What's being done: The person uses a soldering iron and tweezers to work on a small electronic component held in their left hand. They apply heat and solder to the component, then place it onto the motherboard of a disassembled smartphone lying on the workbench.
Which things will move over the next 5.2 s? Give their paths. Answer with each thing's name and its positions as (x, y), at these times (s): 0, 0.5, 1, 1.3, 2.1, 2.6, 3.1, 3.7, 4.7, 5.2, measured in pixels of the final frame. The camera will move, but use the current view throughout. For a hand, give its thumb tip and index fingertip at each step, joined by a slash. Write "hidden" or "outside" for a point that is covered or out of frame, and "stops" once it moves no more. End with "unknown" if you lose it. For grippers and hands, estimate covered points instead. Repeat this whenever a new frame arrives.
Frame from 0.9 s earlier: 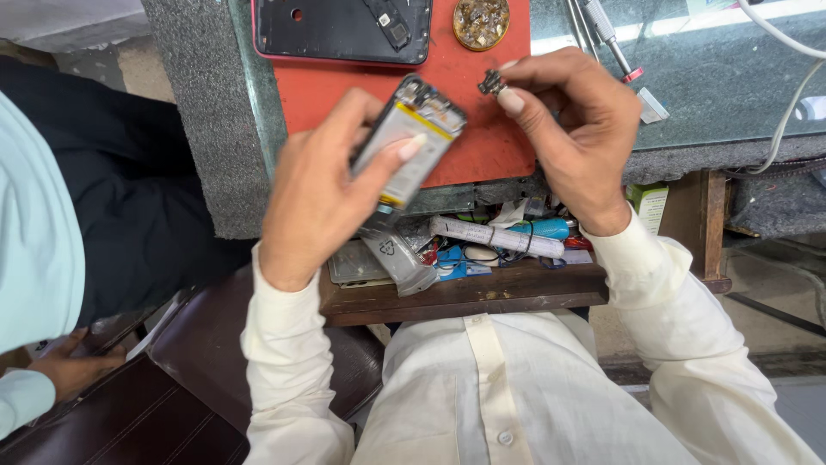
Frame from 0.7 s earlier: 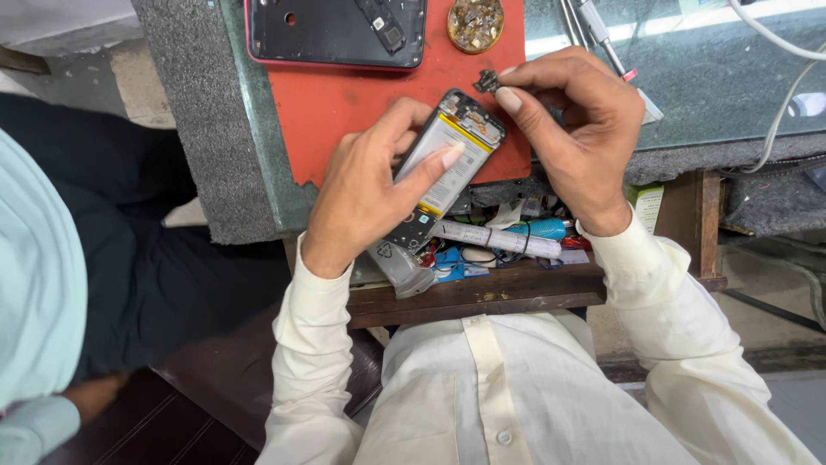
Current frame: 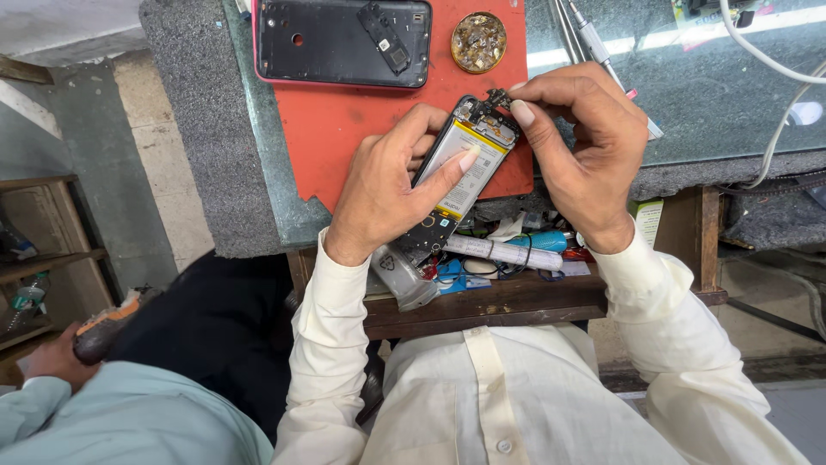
disassembled smartphone with exposed battery: (453, 177) (455, 174) (456, 175) (455, 173) (452, 174) (452, 177) (448, 174) (434, 175) stops
small black circuit board component: (501, 99) (503, 95) (506, 89) (505, 88) (485, 104) (484, 108) (479, 110) (466, 117) (460, 115) (460, 115)
left hand: (472, 156)/(456, 133) (470, 154)/(453, 133) (469, 153)/(453, 131) (468, 152)/(454, 131) (468, 153)/(453, 131) (469, 154)/(452, 131) (466, 155)/(452, 130) (452, 165)/(431, 122) (396, 116)/(380, 135) (397, 117)/(381, 133)
right hand: (521, 103)/(525, 100) (524, 98)/(524, 93) (529, 98)/(529, 93) (529, 99)/(526, 92) (511, 110)/(508, 96) (508, 111)/(508, 104) (501, 119)/(495, 102) (505, 118)/(502, 97) unknown

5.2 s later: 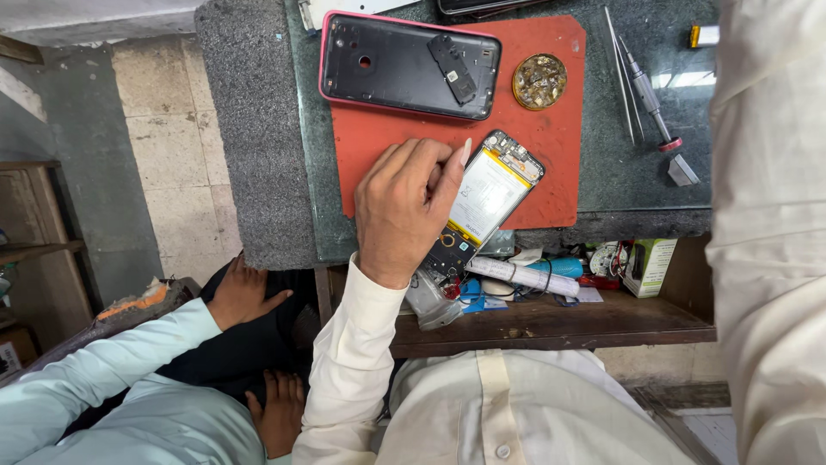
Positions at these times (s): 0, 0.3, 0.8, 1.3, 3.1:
left hand: (463, 153)/(445, 166) (463, 157)/(445, 170) (446, 177)/(430, 188) (298, 292)/(269, 256) (296, 291)/(269, 236)

